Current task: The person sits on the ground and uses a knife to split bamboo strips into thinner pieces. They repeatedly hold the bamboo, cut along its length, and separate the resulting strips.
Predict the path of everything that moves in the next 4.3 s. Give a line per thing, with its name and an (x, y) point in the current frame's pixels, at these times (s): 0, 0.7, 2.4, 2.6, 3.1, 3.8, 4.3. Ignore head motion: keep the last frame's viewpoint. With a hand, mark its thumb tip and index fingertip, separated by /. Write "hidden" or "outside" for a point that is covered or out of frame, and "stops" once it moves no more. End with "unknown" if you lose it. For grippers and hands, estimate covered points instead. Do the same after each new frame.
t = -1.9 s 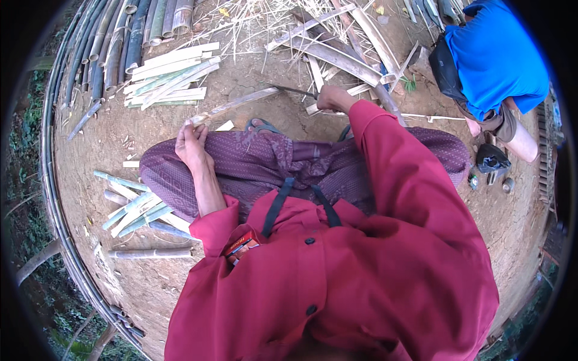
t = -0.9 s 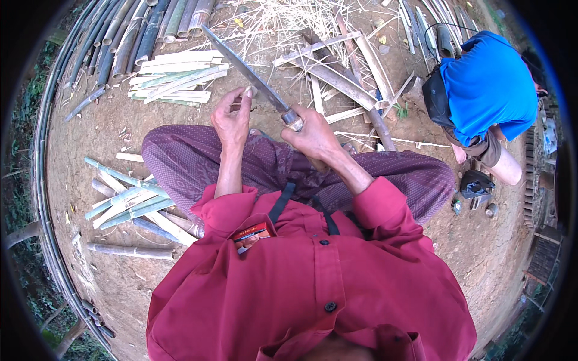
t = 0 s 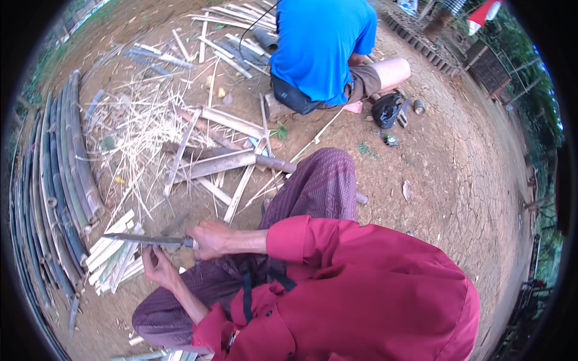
machete knife with wooden handle: (167, 241) (180, 230) (188, 248) (192, 237) (204, 230) (205, 210) (185, 238)
pale bamboo strip: (164, 233) (159, 244) (166, 252) (167, 251) (166, 257) (168, 250) (170, 248)
left hand: (152, 249)/(149, 247) (137, 261)/(137, 260) (142, 279)/(140, 275) (141, 279)/(140, 276) (140, 286)/(142, 285) (144, 278)/(140, 273) (146, 276)/(145, 275)
right hand: (197, 255)/(193, 239) (202, 240)/(201, 232) (211, 254)/(209, 247) (216, 245)/(214, 238) (228, 225)/(227, 220) (223, 212)/(225, 205) (212, 244)/(210, 238)

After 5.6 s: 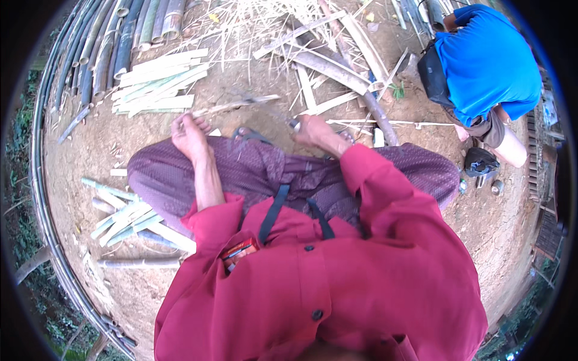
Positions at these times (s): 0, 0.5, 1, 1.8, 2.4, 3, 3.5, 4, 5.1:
machete knife with wooden handle: (278, 115) (294, 105) (260, 71) (247, 52) (238, 53) (256, 56) (299, 24) (278, 29) (411, 14)
pale bamboo strip: (233, 105) (240, 93) (199, 79) (196, 82) (210, 148) (220, 158) (174, 119) (223, 135) (188, 88)
left hand: (188, 112)/(189, 113) (206, 89)/(202, 83) (140, 34)/(144, 27) (200, 85)/(215, 90) (216, 153)/(229, 168) (223, 162)/(234, 178) (179, 120)/(203, 116) (227, 160)/(238, 161) (215, 61)/(207, 57)
right hand: (297, 137)/(299, 129) (304, 125)/(310, 124) (260, 117)/(270, 108) (292, 89)/(297, 73) (301, 63)/(294, 53) (318, 47)/(312, 36) (342, 60)/(344, 52) (318, 56)/(313, 46) (399, 40)/(399, 40)

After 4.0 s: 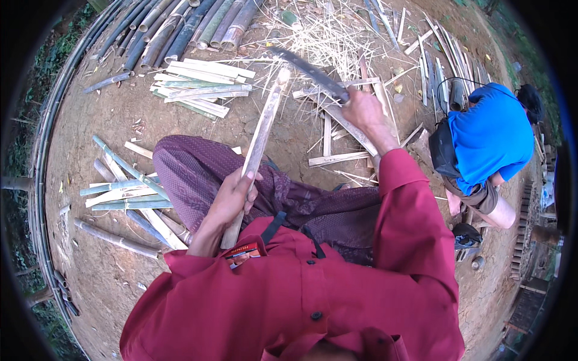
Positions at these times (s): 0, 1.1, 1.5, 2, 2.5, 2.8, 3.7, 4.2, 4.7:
machete knife with wooden handle: (323, 80) (427, 93) (444, 105) (433, 91) (365, 71) (298, 98) (296, 100) (286, 105) (294, 138)
pale bamboo strip: (257, 149) (223, 102) stops
green-backed bamboo strip: (348, 85) (348, 85) (348, 85) (344, 57) (311, 72) (298, 111) (307, 110) (319, 96) (308, 100)
left hand: (253, 171)/(260, 176) (257, 87)/(251, 81) (296, 101)/(298, 90) (287, 70)/(283, 64) (250, 73)/(249, 65) (271, 98)/(268, 93) (283, 101)/(282, 99) (268, 87)/(268, 83) (230, 97)/(228, 94)
right hand: (348, 112)/(345, 103) (413, 113)/(413, 113) (426, 124)/(429, 123) (417, 115)/(418, 117) (358, 114)/(361, 106) (304, 141)/(310, 134) (301, 139)/(310, 134) (293, 140)/(299, 135) (299, 158)/(305, 157)

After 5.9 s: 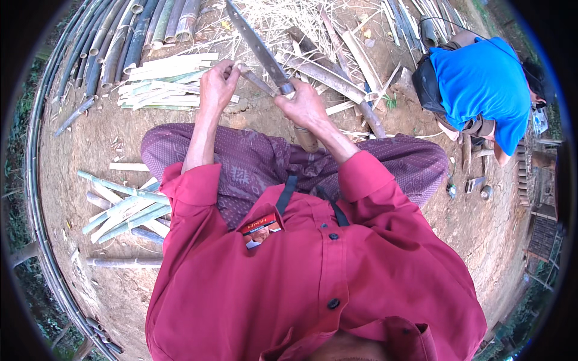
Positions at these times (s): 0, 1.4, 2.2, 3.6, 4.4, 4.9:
machete knife with wooden handle: (268, 61) (249, 65) (241, 74) (254, 75) (253, 88) (268, 93)
green-backed bamboo strip: (256, 81) (252, 78) (240, 79) (261, 81) (252, 84) (245, 89)
left hand: (238, 68)/(235, 65) (240, 70)/(234, 72) (229, 71)/(226, 72) (240, 77)/(241, 80) (227, 87)/(229, 88) (211, 90)/(217, 94)
right hand: (280, 101)/(286, 96) (265, 103)/(273, 96) (262, 107)/(268, 100) (267, 109)/(273, 102) (265, 120)/(271, 113) (279, 118)/(283, 113)

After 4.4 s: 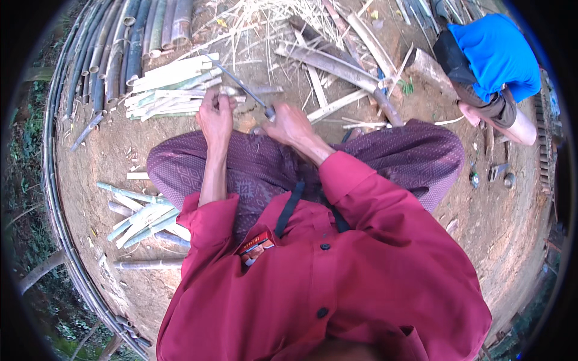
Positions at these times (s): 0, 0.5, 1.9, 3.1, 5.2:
machete knife with wooden handle: (251, 93) (270, 94) (267, 104) (294, 104) (295, 102)
green-backed bamboo strip: (248, 90) (243, 95) (243, 95) (231, 99) (241, 105)
left hand: (222, 97)/(225, 97) (208, 102)/(215, 104) (201, 102)/(203, 100) (194, 111)/(197, 109) (202, 115)/(203, 117)
right hand: (268, 126)/(274, 117) (284, 119)/(289, 112) (290, 123)/(293, 116) (307, 114)/(309, 108) (315, 117)/(316, 112)

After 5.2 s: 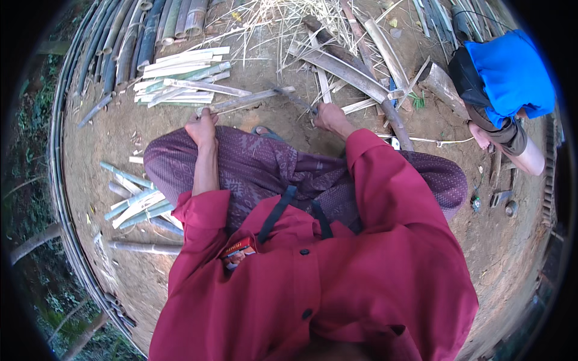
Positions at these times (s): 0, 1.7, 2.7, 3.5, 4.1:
machete knife with wooden handle: (301, 103) (289, 99) (309, 28) (284, 43) (287, 97)
green-backed bamboo strip: (246, 100) (232, 101) (287, 39) (241, 76) (242, 80)
left hand: (206, 107)/(206, 108) (217, 119)/(216, 109) (241, 103)/(248, 99) (188, 42)/(208, 51) (206, 57)/(215, 66)
right hand: (320, 120)/(321, 115) (305, 119)/(309, 114) (290, 60)/(284, 53) (271, 79)/(279, 76) (290, 107)/(303, 110)

